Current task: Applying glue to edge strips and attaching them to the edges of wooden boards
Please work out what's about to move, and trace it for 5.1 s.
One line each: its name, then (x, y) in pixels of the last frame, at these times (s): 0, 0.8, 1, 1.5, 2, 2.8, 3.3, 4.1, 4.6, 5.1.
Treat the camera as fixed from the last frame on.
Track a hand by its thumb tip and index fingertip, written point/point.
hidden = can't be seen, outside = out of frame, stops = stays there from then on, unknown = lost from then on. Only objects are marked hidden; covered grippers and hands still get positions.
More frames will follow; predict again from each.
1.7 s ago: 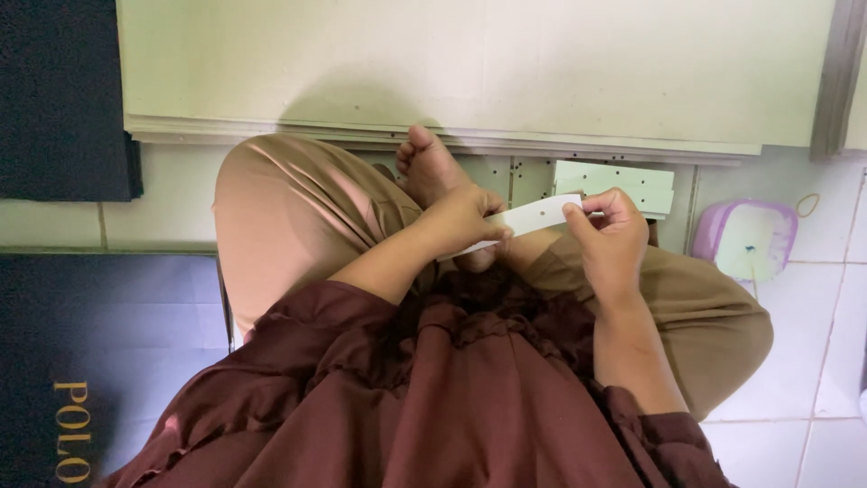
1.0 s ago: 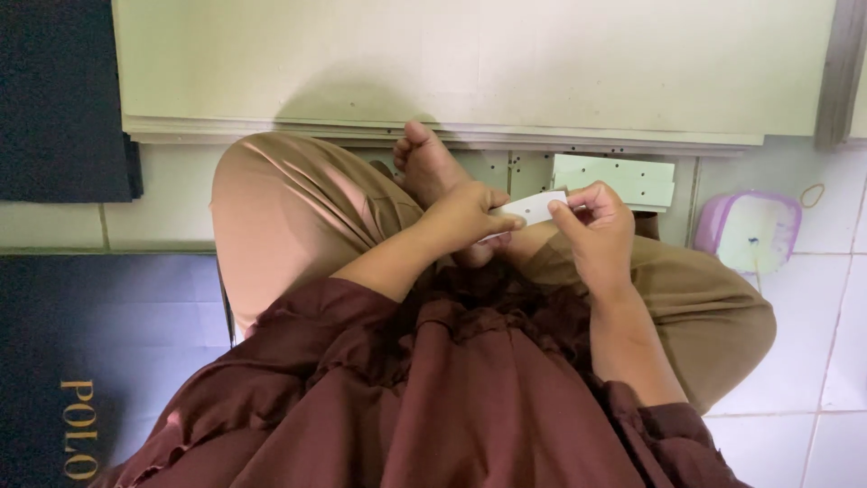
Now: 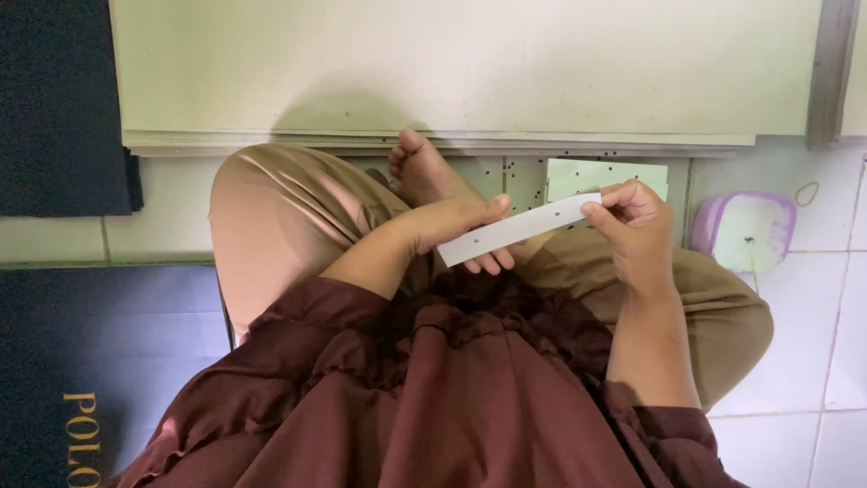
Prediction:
white strip with two holes and a grey back: (519, 228) (476, 250) (474, 246) (511, 260) (591, 215) (636, 156) (667, 153) (666, 136) (687, 106) (777, 50)
white strip with two holes and a grey back: hidden (486, 232) (484, 230) (453, 177) (481, 119) (533, 174) (618, 164) stops
left hand: (506, 198)/(516, 234) (521, 213)/(529, 231) (517, 201)/(527, 215) (442, 119)/(471, 131) (406, 61)/(442, 60) (487, 98)/(524, 125) (483, 48)/(494, 47) (491, 181)/(483, 156) (491, 177)/(486, 151) (493, 178)/(490, 154)
right hand: (578, 204)/(599, 205) (523, 233)/(544, 229) (524, 228)/(547, 228) (544, 265)/(553, 270) (627, 272)/(636, 294) (673, 205)/(688, 230) (682, 210)/(675, 236) (680, 197)/(691, 217) (717, 182)/(740, 197) (790, 146)/(819, 150)

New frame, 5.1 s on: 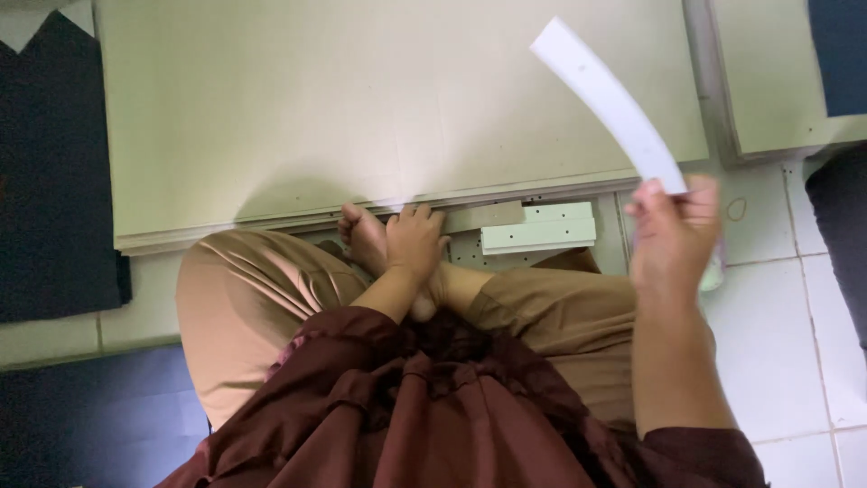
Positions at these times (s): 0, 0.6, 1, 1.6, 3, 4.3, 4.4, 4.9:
white strip with two holes and a grey back: (619, 110) (498, 160) (499, 154) (481, 165) (460, 218) (518, 144) (520, 143) (507, 157)
white strip with two holes and a grey back: (474, 217) (474, 217) (474, 217) (474, 217) (448, 235) (511, 166) (506, 167) (503, 166)
left hand: (444, 238)/(437, 218) (509, 231)/(502, 206) (513, 230)/(512, 208) (419, 237)/(416, 225) (434, 235)/(430, 228) (466, 181)/(469, 160) (459, 172)/(467, 155) (411, 109)/(435, 119)
right hand: (654, 179)/(676, 179) (538, 192)/(550, 194) (536, 188)/(547, 190) (526, 191)/(539, 187) (508, 234)/(511, 227) (568, 171)/(582, 170) (572, 169)/(582, 170) (574, 170)/(579, 184)

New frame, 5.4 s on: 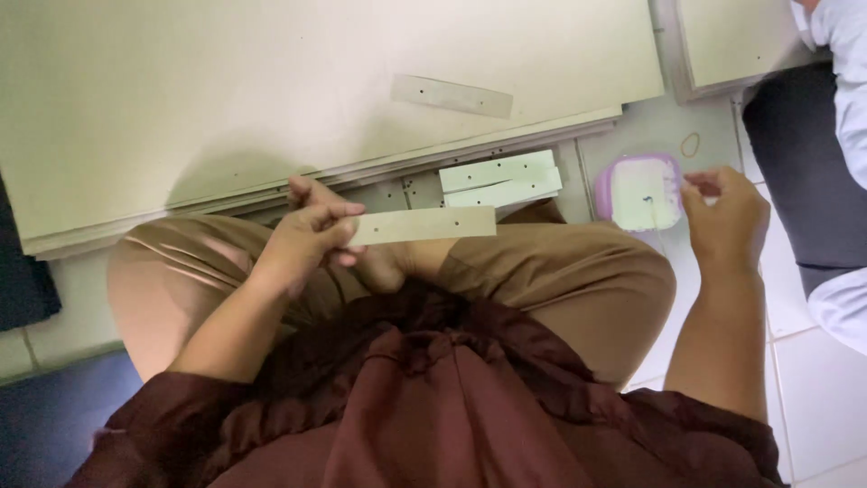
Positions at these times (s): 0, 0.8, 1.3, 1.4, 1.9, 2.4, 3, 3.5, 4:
white strip with two holes and a grey back: (419, 225) (394, 214) (403, 222) (404, 222) (404, 222) (406, 221) (402, 221) (413, 213) (411, 215)
thin glue applicator stick: (654, 222) (684, 250) (692, 250) (693, 252) (693, 248) (708, 255) (704, 260) (437, 246) (428, 241)
left hand: (353, 225)/(363, 211) (352, 260)/(354, 245) (356, 260)/(366, 237) (356, 260)/(366, 236) (356, 261)/(365, 235) (355, 259)/(365, 233) (353, 258)/(364, 232) (366, 252)/(370, 222) (367, 250)/(371, 220)
right hand: (685, 191)/(689, 186) (703, 273)/(710, 275) (720, 275)/(722, 281) (718, 276)/(716, 283) (714, 278)/(719, 283) (713, 290)/(712, 291) (716, 295)/(722, 297) (464, 281)/(466, 273) (446, 273)/(450, 273)

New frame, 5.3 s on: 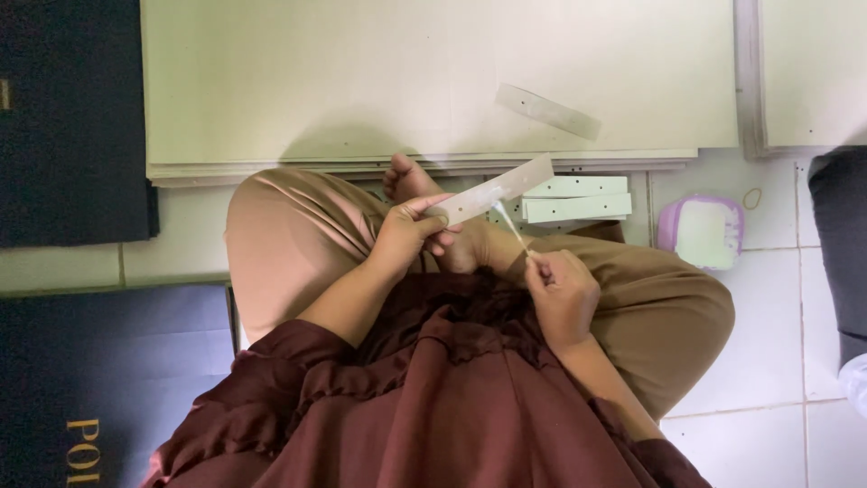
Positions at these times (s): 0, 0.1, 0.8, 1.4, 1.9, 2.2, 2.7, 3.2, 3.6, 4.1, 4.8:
white strip with two holes and a grey back: (490, 194) (489, 194) (489, 201) (488, 200) (486, 196) (485, 194) (488, 199) (487, 198) (488, 195) (470, 188) (330, 171)
thin glue applicator stick: (512, 226) (517, 222) (522, 216) (530, 217) (526, 209) (531, 220) (486, 226) (487, 224) (708, 242) (707, 278) hidden
left hand: (442, 221)/(449, 195) (442, 221)/(449, 195) (444, 222)/(452, 197) (442, 225)/(449, 199) (442, 221)/(450, 196) (441, 221)/(447, 195) (442, 223)/(449, 198) (441, 222)/(447, 196) (428, 220)/(440, 200) (407, 222)/(417, 207) (260, 196)/(263, 160)
right hand: (527, 259)/(531, 261) (531, 257)/(534, 258) (530, 249)/(534, 252) (539, 251)/(543, 249) (536, 242)/(542, 238) (541, 251)/(547, 246) (502, 252)/(508, 250) (506, 253)/(513, 249) (728, 271)/(719, 270) (732, 242)/(739, 229) (388, 168)/(371, 134)

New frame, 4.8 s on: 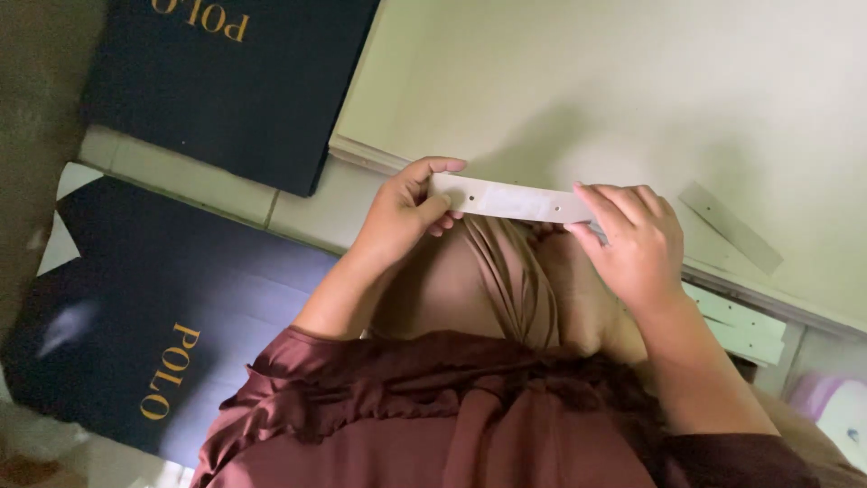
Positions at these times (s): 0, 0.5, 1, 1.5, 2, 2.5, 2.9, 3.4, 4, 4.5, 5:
white strip with two holes and a grey back: (515, 202) (469, 154) (465, 140) (473, 161) (517, 183) (489, 145) (510, 122) (563, 105) (480, 178) (474, 187) (473, 190)
left hand: (443, 201)/(457, 169) (396, 159)/(408, 145) (391, 134)/(397, 137) (388, 127)/(393, 104) (504, 123)/(552, 134) (429, 135)/(463, 94) (393, 142)/(393, 93) (374, 162)/(366, 150) (428, 181)/(432, 172) (427, 191)/(430, 181) (429, 185)/(430, 188)
right hand: (570, 219)/(574, 183) (533, 193)/(524, 182) (532, 164)/(534, 145) (544, 157)/(538, 139) (551, 86)/(525, 37) (527, 191)/(543, 133) (559, 176)/(570, 141) (545, 192)/(553, 172) (514, 214)/(519, 180) (511, 223)/(508, 186) (512, 225)/(508, 188)

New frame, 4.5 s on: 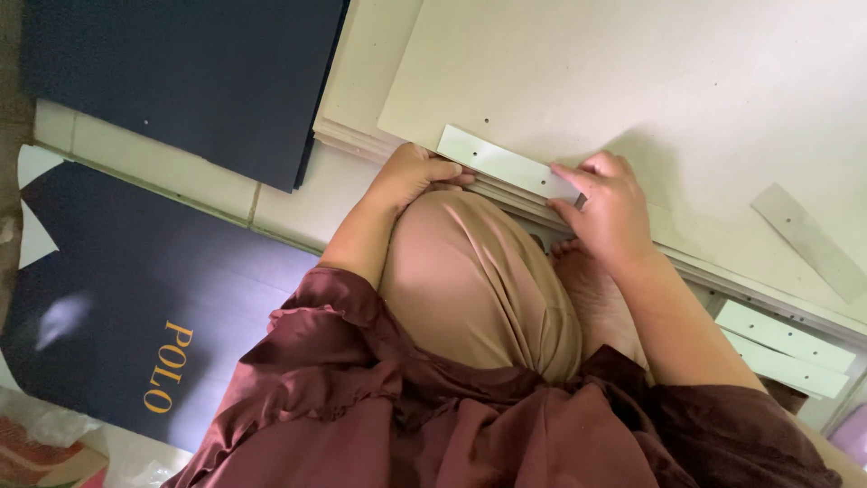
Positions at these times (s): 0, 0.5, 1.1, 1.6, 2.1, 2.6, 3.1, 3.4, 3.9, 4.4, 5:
left hand: (456, 170)/(459, 157) (459, 163)/(459, 166) (457, 160)/(455, 168) (459, 162)/(457, 172) (456, 161)/(453, 170) (454, 163)/(451, 170) (454, 163)/(451, 171) (456, 162)/(453, 170) (403, 136)/(380, 124) (456, 177)/(471, 151) (452, 170)/(462, 157)
right hand: (551, 208)/(551, 166) (552, 210)/(551, 168) (547, 208)/(552, 168) (562, 187)/(561, 169) (561, 187)/(558, 173) (561, 183)/(559, 170) (557, 183)/(556, 173) (549, 174)/(542, 176) (542, 189)/(534, 175) (540, 186)/(530, 174) (473, 187)/(461, 138)

